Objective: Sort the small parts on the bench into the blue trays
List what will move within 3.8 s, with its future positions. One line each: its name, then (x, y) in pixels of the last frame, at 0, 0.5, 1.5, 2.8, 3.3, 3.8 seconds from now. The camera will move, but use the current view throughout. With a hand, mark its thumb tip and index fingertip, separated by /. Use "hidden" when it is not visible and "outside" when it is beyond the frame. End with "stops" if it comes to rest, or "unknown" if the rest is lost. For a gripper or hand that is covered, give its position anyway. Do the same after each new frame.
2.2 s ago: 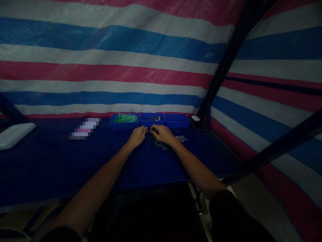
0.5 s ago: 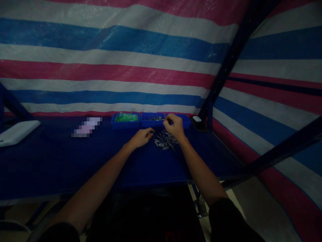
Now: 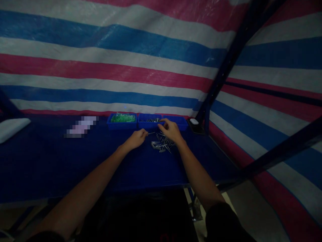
right hand: (160, 124)/(161, 121) (150, 129)/(150, 130) (150, 134)/(149, 132) (160, 120)/(160, 122) (157, 140)/(157, 139) (157, 134)/(154, 134)

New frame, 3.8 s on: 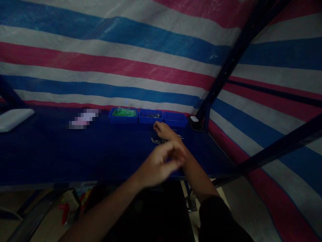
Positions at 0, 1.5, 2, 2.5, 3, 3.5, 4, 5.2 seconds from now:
thin metal pin: hidden (153, 126) (153, 128) (153, 127) (150, 127) (171, 112) hidden hidden
left hand: (180, 158)/(181, 155) (148, 128)/(148, 128) (150, 129)/(149, 129) (149, 128)/(150, 129) (149, 126)/(148, 132) (151, 131)/(152, 132) (156, 146)/(157, 140) (146, 127)/(147, 128)

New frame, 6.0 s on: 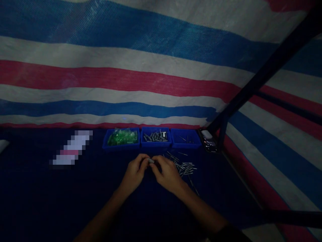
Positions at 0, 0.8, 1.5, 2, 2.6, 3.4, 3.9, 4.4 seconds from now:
left hand: (148, 159)/(150, 160) (160, 171)/(161, 169) (153, 159)/(155, 158) (163, 173)/(166, 170) (152, 157)/(152, 163) (162, 167)/(161, 165) (155, 158)/(153, 156) (163, 181)/(160, 174)
right hand: (153, 163)/(150, 162) (166, 157)/(164, 151) (163, 150)/(162, 143) (168, 153)/(168, 146) (157, 164)/(156, 160) (181, 148)/(177, 144) (159, 161)/(157, 160) (183, 144)/(187, 136)

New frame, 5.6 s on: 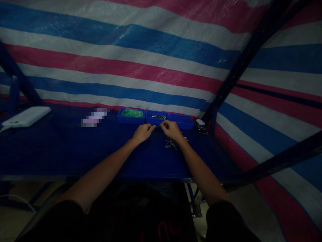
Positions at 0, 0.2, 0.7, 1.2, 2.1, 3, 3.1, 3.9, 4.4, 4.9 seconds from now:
thin metal pin: hidden hidden hidden hidden (164, 136) (159, 123) hidden hidden hidden hidden
thin metal pin: hidden hidden hidden hidden hidden hidden hidden hidden (154, 126) (179, 121)
left hand: (155, 127)/(153, 132) (163, 137)/(163, 134) (156, 131)/(158, 133) (152, 125)/(153, 125) (160, 135)/(160, 137) (154, 123)/(155, 130) (157, 126)/(158, 131) (152, 129)/(152, 131) (151, 124)/(152, 123) (149, 135)/(150, 136)
right hand: (163, 123)/(163, 125) (181, 117)/(183, 115) (172, 124)/(171, 119) (158, 130)/(157, 129) (176, 122)/(177, 116) (164, 123)/(164, 126) (172, 118)/(173, 122) (158, 129)/(157, 125) (157, 128)/(156, 129) (183, 119)/(189, 116)

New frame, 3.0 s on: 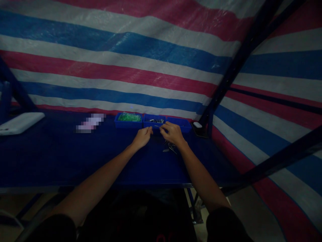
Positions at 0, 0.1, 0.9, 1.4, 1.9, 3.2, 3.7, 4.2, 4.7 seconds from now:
thin metal pin: hidden hidden hidden (152, 131) (177, 125) hidden hidden hidden hidden
thin metal pin: hidden hidden hidden hidden (153, 140) (152, 141) (153, 132) hidden hidden
pile of small metal parts: (172, 147) (172, 147) (172, 147) (172, 147) (172, 147) (172, 147) (172, 147) (176, 144) (161, 143)
left hand: (152, 127)/(153, 134) (155, 130)/(156, 135) (150, 133)/(150, 135) (149, 128)/(150, 127) (147, 139)/(148, 140) (149, 140)/(149, 141) (151, 131)/(151, 136) (174, 144)/(173, 135) (154, 139)/(160, 138)
right hand: (162, 127)/(162, 130) (170, 122)/(170, 126) (156, 133)/(155, 129) (155, 132)/(154, 133) (181, 122)/(187, 119) (171, 124)/(173, 124) (156, 131)/(156, 132) (185, 130)/(181, 131) (167, 126)/(160, 133)

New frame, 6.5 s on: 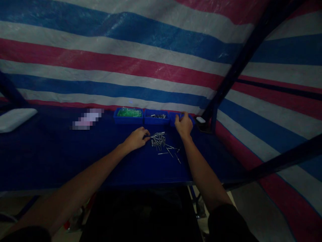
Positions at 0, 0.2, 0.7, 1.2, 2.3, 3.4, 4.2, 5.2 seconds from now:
left hand: (149, 137)/(150, 136) (147, 136)/(148, 137) (146, 127)/(146, 132) (150, 139)/(152, 139) (152, 136)/(152, 137) (147, 134)/(147, 135) (152, 134)/(151, 134) (148, 124)/(147, 131)
right hand: (178, 114)/(180, 113) (169, 121)/(170, 120) (155, 129)/(154, 129) (175, 119)/(178, 117) (174, 117)/(176, 115) (162, 125)/(162, 124) (174, 114)/(173, 114) (152, 129)/(153, 131)

